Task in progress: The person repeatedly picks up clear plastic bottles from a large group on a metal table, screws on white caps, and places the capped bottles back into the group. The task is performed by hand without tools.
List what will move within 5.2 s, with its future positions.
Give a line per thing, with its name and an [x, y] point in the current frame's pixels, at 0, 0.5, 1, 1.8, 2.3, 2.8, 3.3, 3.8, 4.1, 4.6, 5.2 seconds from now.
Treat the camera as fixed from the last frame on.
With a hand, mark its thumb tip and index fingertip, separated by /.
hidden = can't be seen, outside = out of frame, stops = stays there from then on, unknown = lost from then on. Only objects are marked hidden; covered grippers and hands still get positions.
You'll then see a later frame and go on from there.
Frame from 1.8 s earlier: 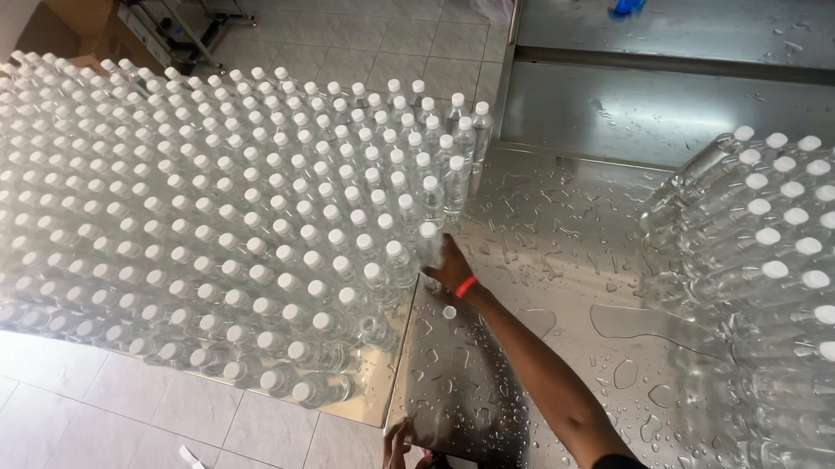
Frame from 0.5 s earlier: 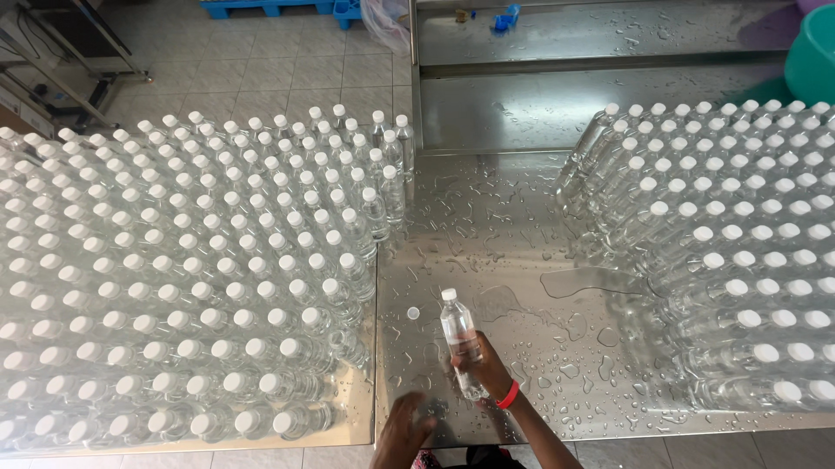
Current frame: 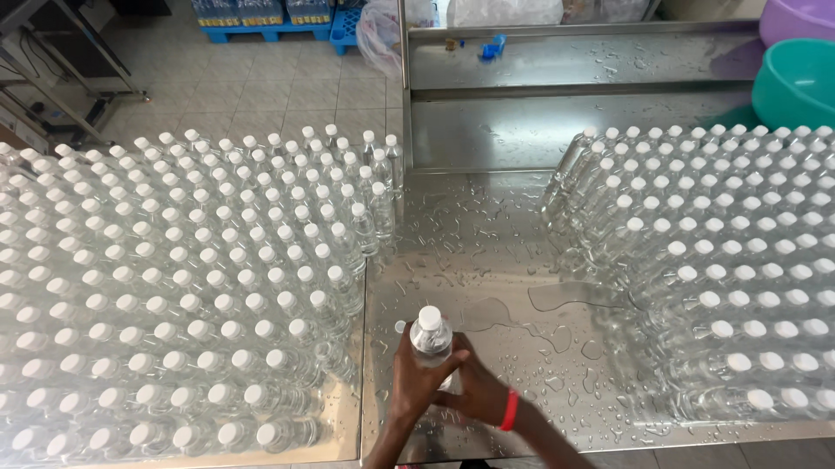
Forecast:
clear plastic bottle with white cap: [433, 347] [453, 366] [445, 376] [442, 368] [429, 383] [445, 394] [458, 398] [504, 384] [529, 376] [600, 297] [620, 255]
left hand: [468, 359]/[437, 332] [438, 350]/[422, 345] [446, 375]/[423, 365] [468, 386]/[449, 346] [447, 398]/[449, 362] [472, 420]/[463, 374] [489, 421]/[471, 379] [535, 417]/[508, 377] [525, 409]/[554, 388] [596, 352]/[575, 292] [476, 413]/[447, 377]
right hand: [423, 404]/[433, 343] [440, 370]/[440, 360] [434, 381]/[434, 373] [476, 356]/[461, 339] [480, 355]/[515, 394] [485, 384]/[504, 382] [495, 365]/[525, 389] [537, 357]/[551, 390] [565, 420]/[582, 437] [612, 302]/[620, 294] [548, 287]/[549, 273]

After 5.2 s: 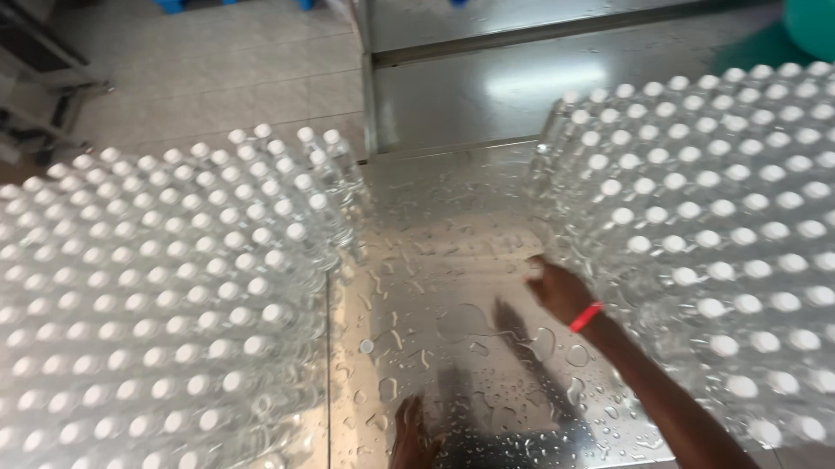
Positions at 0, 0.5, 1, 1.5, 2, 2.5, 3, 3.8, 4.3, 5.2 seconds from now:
clear plastic bottle with white cap: [330, 228] [332, 229] [433, 350] [431, 389] [393, 387] [395, 437] [401, 463] [433, 460] [469, 457] [596, 326]
left hand: [450, 435]/[422, 392] [395, 468]/[381, 445] outside/[366, 436] outside/[398, 426] [439, 423]/[394, 346] [433, 439]/[422, 395] [435, 460]/[427, 423] outside/[447, 436] outside/[482, 438] [532, 392]/[515, 335]
right hand: [527, 286]/[528, 269] [317, 242]/[339, 218] [429, 354]/[430, 361] [427, 392]/[427, 380] [399, 406]/[421, 351] [444, 429]/[418, 396] [452, 463]/[458, 392] [478, 413]/[512, 437] [512, 412]/[530, 435] [605, 309]/[618, 309]

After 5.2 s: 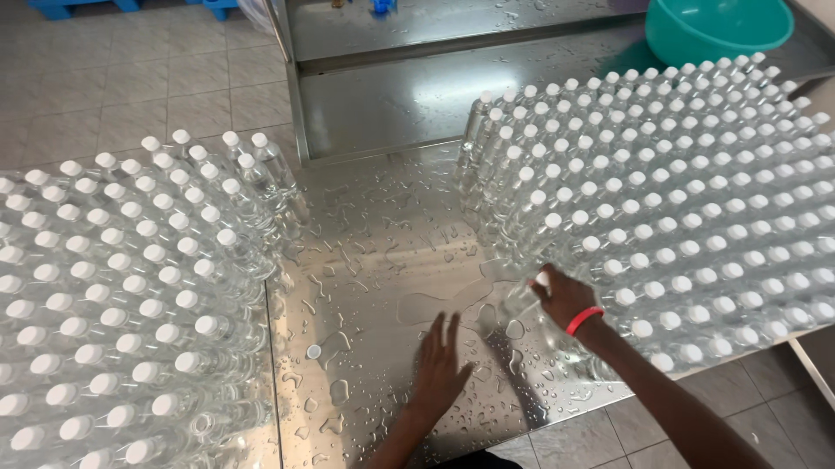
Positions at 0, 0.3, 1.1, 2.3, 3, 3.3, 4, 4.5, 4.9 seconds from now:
clear plastic bottle with white cap: [524, 298] [544, 274] stops
clear plastic bottle with white cap: [234, 337] [234, 337] [235, 337] [334, 396] [363, 424] [363, 435] [388, 433] [419, 426] [457, 383]
left hand: [477, 373]/[457, 321] [399, 423]/[376, 378] outside [373, 396]/[346, 369] [394, 438]/[379, 403] [388, 454]/[379, 407] [423, 453]/[402, 416] [436, 459]/[438, 403] [472, 411]/[481, 372]
right hand: [532, 287]/[543, 286] [551, 258]/[566, 252] [228, 360]/[237, 306] [359, 443]/[356, 388] [393, 389]/[431, 393] [399, 420]/[423, 405] [418, 394]/[450, 411] [455, 385]/[478, 415] [510, 379]/[516, 396]

